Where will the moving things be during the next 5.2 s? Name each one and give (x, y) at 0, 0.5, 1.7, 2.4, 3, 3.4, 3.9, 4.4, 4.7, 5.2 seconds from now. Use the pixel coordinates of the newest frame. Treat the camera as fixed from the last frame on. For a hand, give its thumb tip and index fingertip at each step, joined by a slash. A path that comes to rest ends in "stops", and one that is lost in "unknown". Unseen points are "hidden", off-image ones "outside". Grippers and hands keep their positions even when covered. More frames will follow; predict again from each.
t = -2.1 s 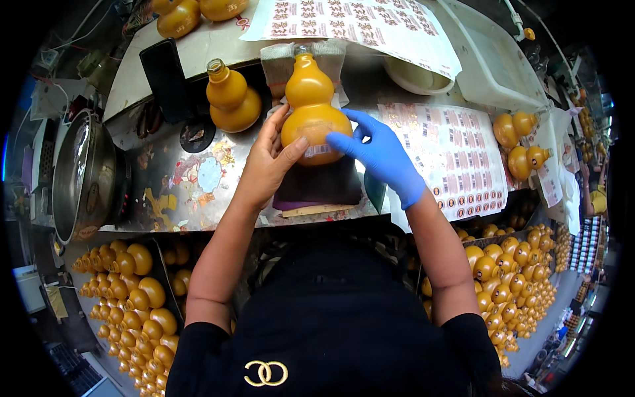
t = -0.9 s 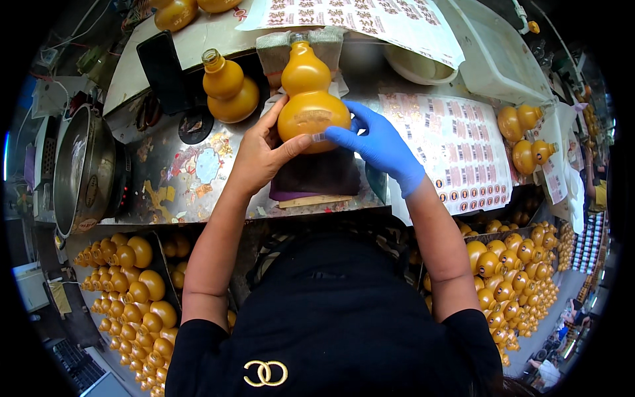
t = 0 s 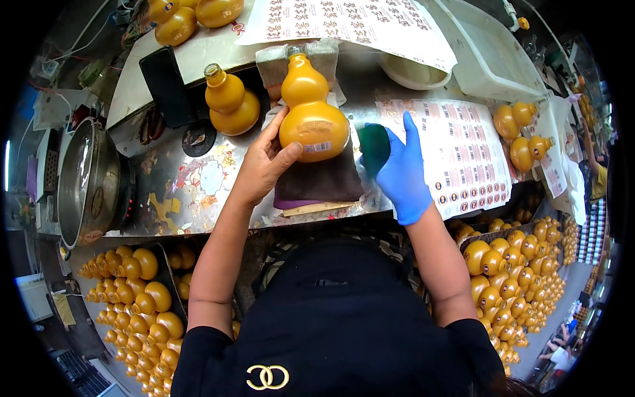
green plastic squeegee: (374, 148) (346, 153) (368, 174) (369, 172) (360, 180) (360, 180) (365, 169) (341, 130) (351, 135) (291, 167)
left hand: (304, 144)/(288, 108) (311, 149)/(290, 109) (308, 120)/(290, 101) (303, 118)/(291, 102) (295, 125)/(287, 107) (295, 123)/(288, 106) (299, 112)/(290, 100) (299, 123)/(285, 100) (290, 119)/(287, 98) (285, 117)/(294, 102)
right hand: (378, 128)/(366, 124) (342, 155)/(356, 140) (321, 127)/(332, 120) (322, 119)/(329, 120) (335, 119)/(332, 119) (328, 124)/(331, 116) (323, 116)/(324, 121) (336, 137)/(351, 119) (347, 137)/(360, 126) (312, 186)/(287, 170)

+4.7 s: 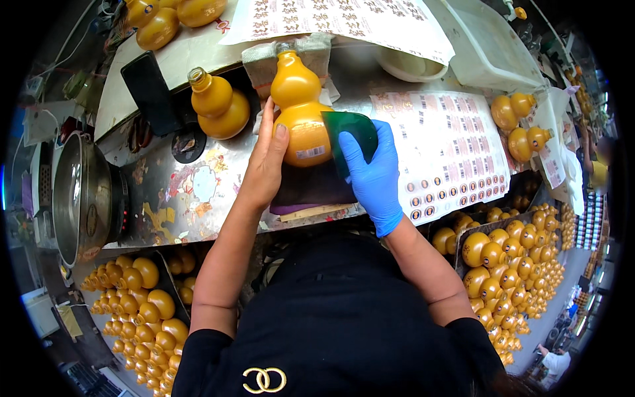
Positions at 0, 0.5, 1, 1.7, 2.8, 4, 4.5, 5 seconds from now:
green plastic squeegee: (348, 135) (287, 172) (319, 104) (304, 102) (308, 160) (466, 185) (453, 228) (446, 171)
left hand: (283, 122)/(279, 98) (277, 119)/(287, 101) (263, 123)/(284, 106) (270, 118)/(286, 104) (273, 118)/(280, 104) (300, 158)/(266, 107) (286, 162)/(273, 112) (304, 164)/(278, 117)
right hand: (344, 137)/(357, 124) (309, 190)/(282, 176) (319, 108)/(312, 80) (302, 106)/(293, 80) (325, 185)/(300, 176) (479, 147)/(475, 141) (471, 186)/(464, 193) (386, 34)/(366, 23)

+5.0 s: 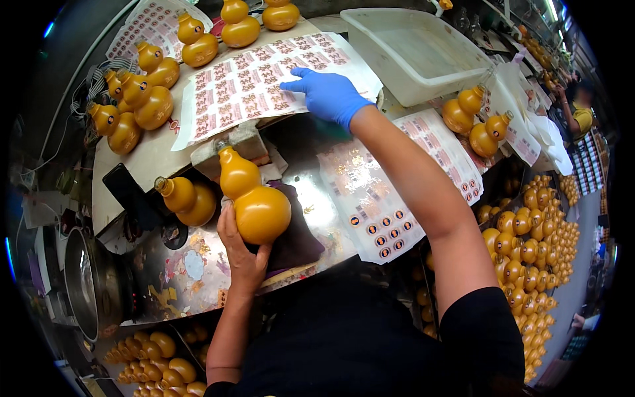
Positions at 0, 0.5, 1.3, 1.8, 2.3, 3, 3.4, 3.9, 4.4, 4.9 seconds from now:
green plastic squeegee: (400, 203) (365, 148) (335, 260) (330, 232) (327, 234) (324, 232) (279, 237) (305, 217) (314, 233) (313, 222)
gold lettering decal: hidden (324, 103) (258, 214) (256, 212) (257, 213) (257, 210) (254, 216) stops
left hand: (268, 237)/(231, 206) (275, 236)/(237, 204) (250, 235)/(225, 197) (248, 229)/(232, 195) (252, 228)/(233, 196) (246, 226)/(234, 196) (249, 227)/(234, 195) (245, 227)/(232, 197) (243, 216)/(240, 194) (231, 214)/(239, 195)
right hand: (309, 94)/(289, 89) (339, 114)/(334, 103) (282, 231)/(291, 198) (276, 213)/(278, 187) (276, 213)/(277, 185) (286, 195)/(282, 187) (281, 240)/(283, 221) (302, 214)/(304, 207) (271, 203)/(276, 193) (274, 192)/(272, 197)

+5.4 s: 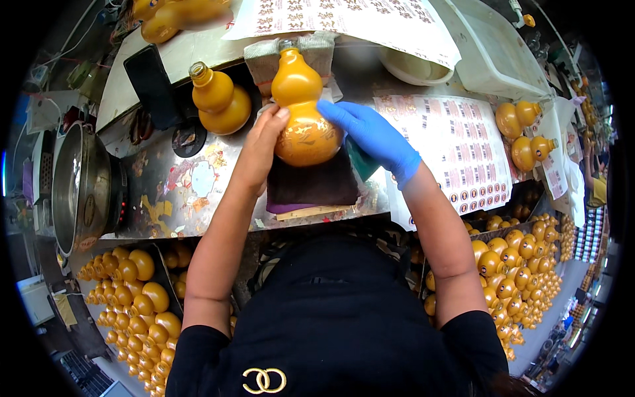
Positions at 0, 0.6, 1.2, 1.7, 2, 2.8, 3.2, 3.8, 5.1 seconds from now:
green plastic squeegee: (362, 162) (366, 150) (294, 165) (334, 188) (374, 172) (364, 164) (367, 160) (364, 136) (301, 147)
left hand: (286, 113)/(290, 102) (279, 131)/(279, 103) (280, 127)/(289, 110) (310, 121)/(284, 88) (297, 106)/(282, 87) (283, 124)/(287, 112) (270, 122)/(284, 112) (263, 123)/(277, 108) (282, 114)/(298, 100)
right hand: (324, 106)/(320, 119) (365, 122)/(353, 113) (289, 196)/(282, 187) (346, 196)/(331, 175) (378, 146)/(362, 143) (320, 118)/(320, 120) (332, 111)/(322, 118) (378, 112)/(357, 113) (309, 183)/(286, 167)

